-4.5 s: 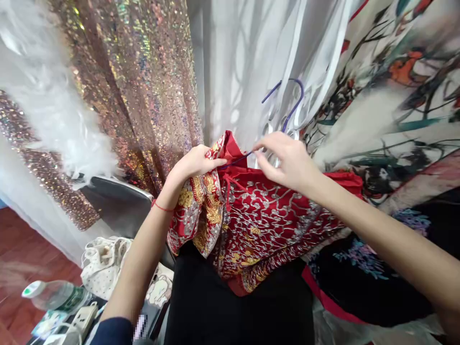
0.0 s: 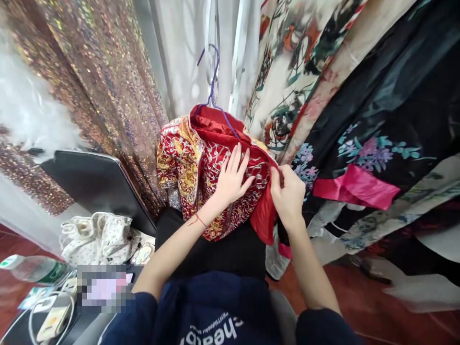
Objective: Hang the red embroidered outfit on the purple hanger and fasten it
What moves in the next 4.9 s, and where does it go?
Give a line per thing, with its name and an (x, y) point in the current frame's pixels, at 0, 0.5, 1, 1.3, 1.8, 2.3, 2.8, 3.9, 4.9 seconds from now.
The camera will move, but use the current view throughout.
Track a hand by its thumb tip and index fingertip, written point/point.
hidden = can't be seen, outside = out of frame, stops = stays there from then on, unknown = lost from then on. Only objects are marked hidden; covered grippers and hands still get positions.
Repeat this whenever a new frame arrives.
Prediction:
red and gold embroidered jacket: (208, 168) (214, 166) (213, 170) (218, 165) (211, 167) (212, 171) (216, 167) (218, 163) (220, 156)
left hand: (254, 174)/(247, 150) (231, 157)/(239, 151) (214, 164)/(211, 166) (201, 150)/(198, 155) (201, 176)/(197, 184) (198, 176)/(194, 174) (189, 190)/(189, 193) (211, 181)/(211, 183) (207, 216)/(204, 216)
right hand: (273, 168)/(271, 176) (242, 172)/(245, 181) (256, 128)/(257, 143) (256, 122)/(262, 137) (260, 161)/(260, 162) (263, 157)/(267, 155) (181, 151)/(188, 155) (221, 127)/(212, 131) (221, 213)/(219, 214)

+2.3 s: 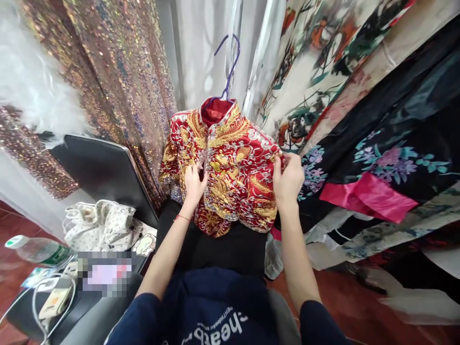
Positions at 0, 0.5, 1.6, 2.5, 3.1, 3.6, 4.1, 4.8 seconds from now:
red and gold embroidered jacket: (221, 168) (226, 164) (228, 161) (228, 153) stops
left hand: (206, 172)/(201, 170) (196, 185)/(195, 188) (218, 178)/(218, 180) (210, 213)/(207, 213) (216, 213)/(213, 217) (217, 213)/(216, 217) (217, 213)/(214, 219) (214, 216)/(211, 217)
right hand: (277, 158)/(280, 156) (193, 145)/(199, 150) (237, 124)/(226, 127) (224, 211)/(222, 211) (218, 213)/(215, 213) (219, 214)/(216, 214) (219, 213)/(216, 213) (212, 216)/(211, 217)

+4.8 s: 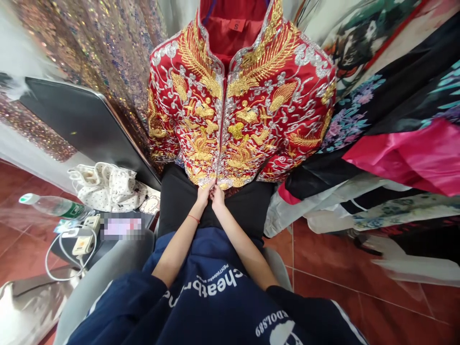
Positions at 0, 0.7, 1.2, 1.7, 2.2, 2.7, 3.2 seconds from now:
red and gold embroidered jacket: (231, 109) (233, 107) (235, 107) (231, 107) (226, 101) (224, 93) (222, 87)
left hand: (215, 181)/(212, 182) (215, 182)/(212, 180) (216, 177)/(213, 177) (222, 174)/(216, 178) (215, 135)/(219, 143) (211, 112)/(214, 118) (200, 55)/(188, 15)
right hand: (214, 181)/(212, 182) (213, 181)/(215, 186) (214, 164)/(211, 167) (218, 110)/(210, 116) (210, 107)/(205, 114) (210, 77)/(207, 87) (230, 61)/(237, 85)

